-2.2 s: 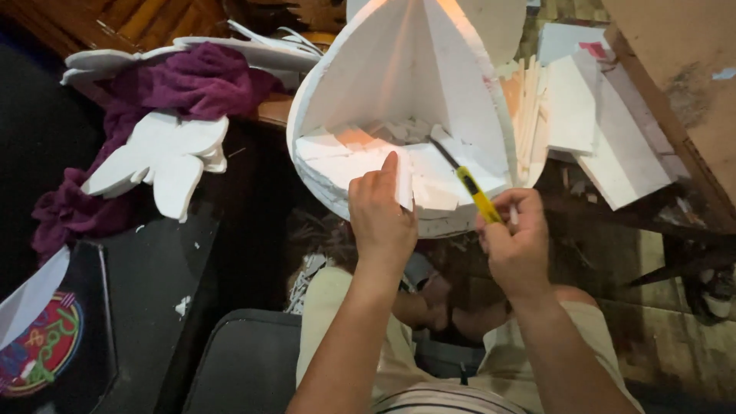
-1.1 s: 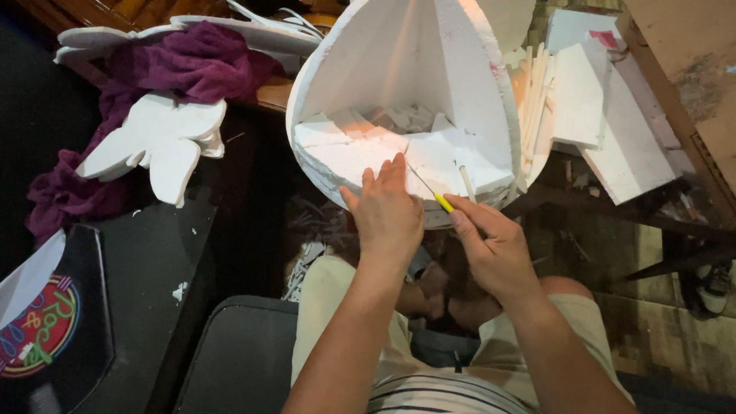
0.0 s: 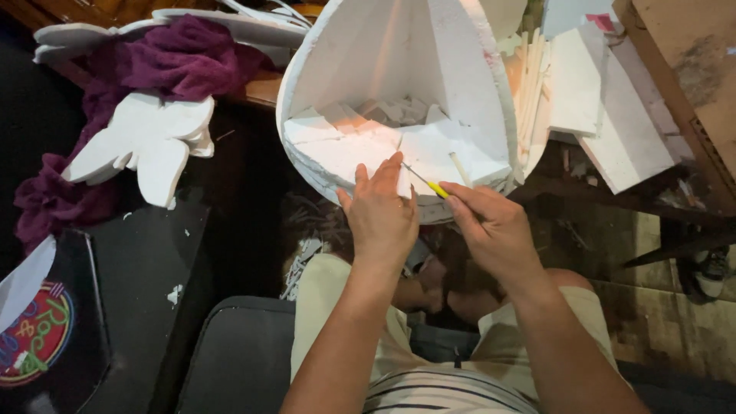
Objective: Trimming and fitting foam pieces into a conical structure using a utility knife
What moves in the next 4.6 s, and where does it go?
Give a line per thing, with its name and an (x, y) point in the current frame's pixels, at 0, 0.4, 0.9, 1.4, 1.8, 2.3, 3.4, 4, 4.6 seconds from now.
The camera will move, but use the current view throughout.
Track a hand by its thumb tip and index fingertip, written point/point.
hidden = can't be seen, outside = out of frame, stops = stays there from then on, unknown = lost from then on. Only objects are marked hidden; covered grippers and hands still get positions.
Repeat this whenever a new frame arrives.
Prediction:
yellow utility knife: (437, 190) (432, 181) (427, 175) (429, 177) (433, 179) (456, 181) (428, 180) (426, 184) (536, 146)
translucent glue stick: (460, 169) (460, 169) (460, 169) (460, 169) (460, 169) (460, 169) (460, 169) (460, 169) (589, 135)
small white foam wedge: (405, 182) (403, 179) (400, 179) (401, 179) (402, 178) (393, 172) (398, 176) (395, 177) (387, 147)
left hand: (408, 191)/(399, 158) (405, 187)/(398, 162) (405, 185)/(397, 164) (404, 185)/(396, 163) (405, 186)/(398, 163) (400, 176)/(394, 157) (403, 184)/(391, 156) (400, 184)/(391, 156) (401, 155)/(399, 143)
right hand: (450, 199)/(440, 186) (445, 192)/(435, 180) (439, 186)/(430, 173) (440, 186)/(431, 173) (443, 190)/(438, 178) (464, 193)/(462, 179) (437, 193)/(435, 178) (437, 195)/(435, 182) (547, 164)/(551, 145)

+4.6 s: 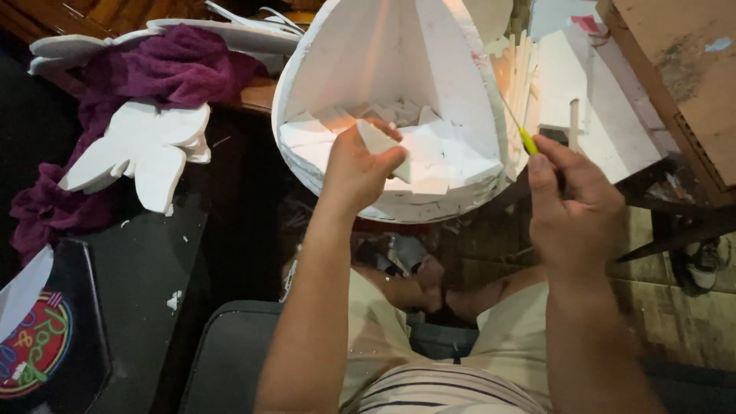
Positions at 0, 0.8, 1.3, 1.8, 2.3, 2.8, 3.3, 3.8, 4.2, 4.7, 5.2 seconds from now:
yellow utility knife: (528, 141) (529, 148) (507, 137) (506, 130) (506, 129) (509, 140) (523, 154) (515, 151) (512, 149) (515, 150) (520, 150)
translucent glue stick: (574, 124) (573, 136) (558, 122) (547, 112) (545, 113) (551, 124) (558, 145) (548, 140) (546, 140) (548, 145) (558, 142)
small white foam wedge: (384, 146) (436, 134) (442, 160) (449, 168) (449, 168) (444, 162) (440, 154) (443, 156) (442, 158) (441, 154) (441, 150)
left hand: (398, 153)/(395, 142) (453, 159)/(436, 112) (443, 183)/(443, 142) (452, 194)/(450, 154) (449, 192)/(454, 156) (441, 170)/(451, 155) (440, 170)/(445, 140) (447, 176)/(447, 142) (451, 181)/(447, 142) (450, 170)/(447, 141) (441, 162)/(448, 138)
right hand: (539, 159)/(542, 140) (541, 165)/(540, 149) (496, 142)/(511, 132) (496, 141)/(512, 129) (496, 140)/(512, 131) (503, 147)/(516, 142) (518, 167)/(522, 161) (508, 159)/(510, 156) (508, 161)/(511, 157) (509, 162)/(510, 159) (515, 162)/(517, 156)

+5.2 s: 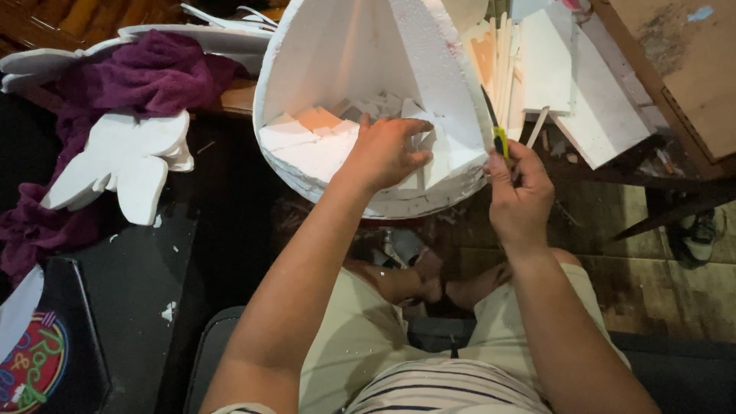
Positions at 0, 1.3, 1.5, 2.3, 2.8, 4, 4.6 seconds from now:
yellow utility knife: (500, 138) (304, 133) stops
translucent glue stick: (537, 128) outside outside outside hidden hidden outside
left hand: (423, 156)/(428, 130) (292, 142)/(295, 137) (292, 145)/(293, 132) (296, 148)/(291, 134) stops
right hand: (496, 151)/(497, 144) outside outside outside outside outside outside

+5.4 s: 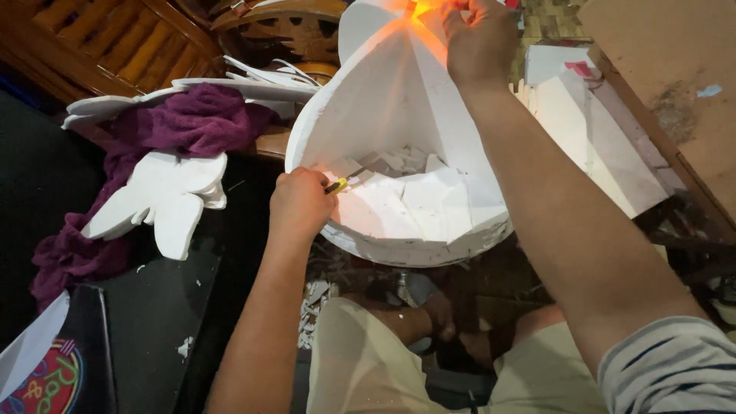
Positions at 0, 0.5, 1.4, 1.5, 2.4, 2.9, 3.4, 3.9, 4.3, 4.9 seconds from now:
translucent glue stick: (443, 5) (526, 110) (632, 215) (620, 228) (525, 236) (503, 237) (505, 234) (499, 229) (494, 202) (488, 183)
small white foam wedge: hidden hidden (452, 191) (453, 192) (454, 210) (453, 213) (450, 215) stops
left hand: (327, 196)/(326, 185) (343, 187)/(330, 156) (455, 222)/(457, 173) (457, 222)/(461, 176) (436, 241)/(458, 183) (435, 250)/(463, 183) (434, 252)/(458, 183) (432, 249)/(456, 187) (428, 252)/(452, 193) (433, 252)/(454, 187)
right hand: (449, 9)/(453, 34) (530, 142)/(531, 132) (643, 221)/(638, 209) (624, 229)/(618, 220) (516, 237)/(521, 229) (499, 239)/(496, 230) (498, 234)/(497, 230) (488, 228)/(487, 234) (486, 202)/(487, 200) (480, 184)/(479, 190)

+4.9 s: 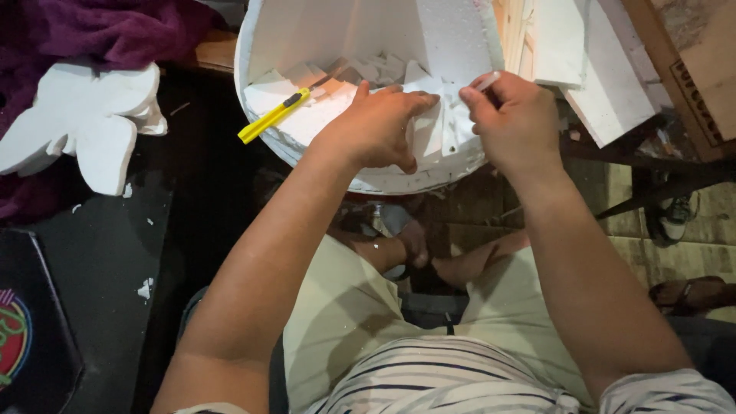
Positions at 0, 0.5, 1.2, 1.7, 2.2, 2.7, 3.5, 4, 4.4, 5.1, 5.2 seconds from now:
translucent glue stick: (476, 90) (465, 91) (458, 116) (456, 128) (452, 115) (461, 84) (455, 107) (459, 84) (436, 80) (505, 78) (519, 78)
small white foam wedge: (424, 131) (421, 129) (413, 124) (416, 129) (415, 127) (412, 127) (414, 127) (414, 127) (416, 128) (408, 121) (410, 120)
left hand: (411, 174)/(435, 98) (409, 175)/(432, 97) (403, 171)/(422, 85) (398, 174)/(423, 99) (394, 172)/(421, 100) (403, 173)/(418, 94) (404, 173)/(421, 95) (403, 172)/(420, 94) (403, 170)/(423, 99) (410, 156)/(413, 93) (412, 157)/(416, 91)
right hand: (467, 91)/(465, 99) (457, 91)/(458, 91) (449, 115)/(453, 129) (452, 133)/(451, 130) (454, 118)/(445, 111) (454, 84)/(457, 93) (460, 109)/(446, 105) (451, 90)/(460, 100) (438, 91)/(466, 99) (462, 75)/(502, 97) (499, 90)/(505, 117)

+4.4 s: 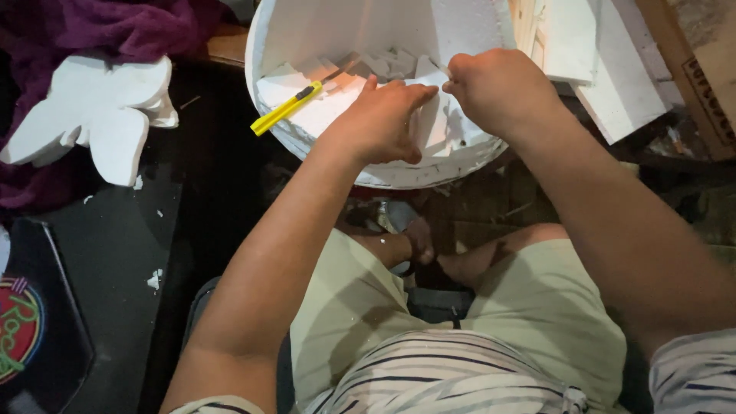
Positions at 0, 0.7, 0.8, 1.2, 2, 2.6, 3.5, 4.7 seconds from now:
translucent glue stick: (449, 74) (521, 70) (535, 69) (584, 133) (532, 126) (526, 130) (523, 133) (522, 135)
small white foam wedge: (428, 121) (420, 113) (422, 112) (440, 126) (445, 132) (449, 138) stops
left hand: (414, 162)/(435, 92) (422, 149)/(426, 85) (424, 149)/(429, 83) (438, 161)/(446, 97) (437, 167)/(447, 112) (439, 172)/(448, 123) (444, 164)/(455, 125) (451, 165)/(457, 123)
right hand: (450, 84)/(479, 92) (477, 67)/(517, 89) (514, 81)/(519, 109) (570, 124)/(552, 118) (493, 131)/(526, 93) (488, 135)/(521, 94) (485, 135)/(519, 94) (477, 143)/(513, 98)

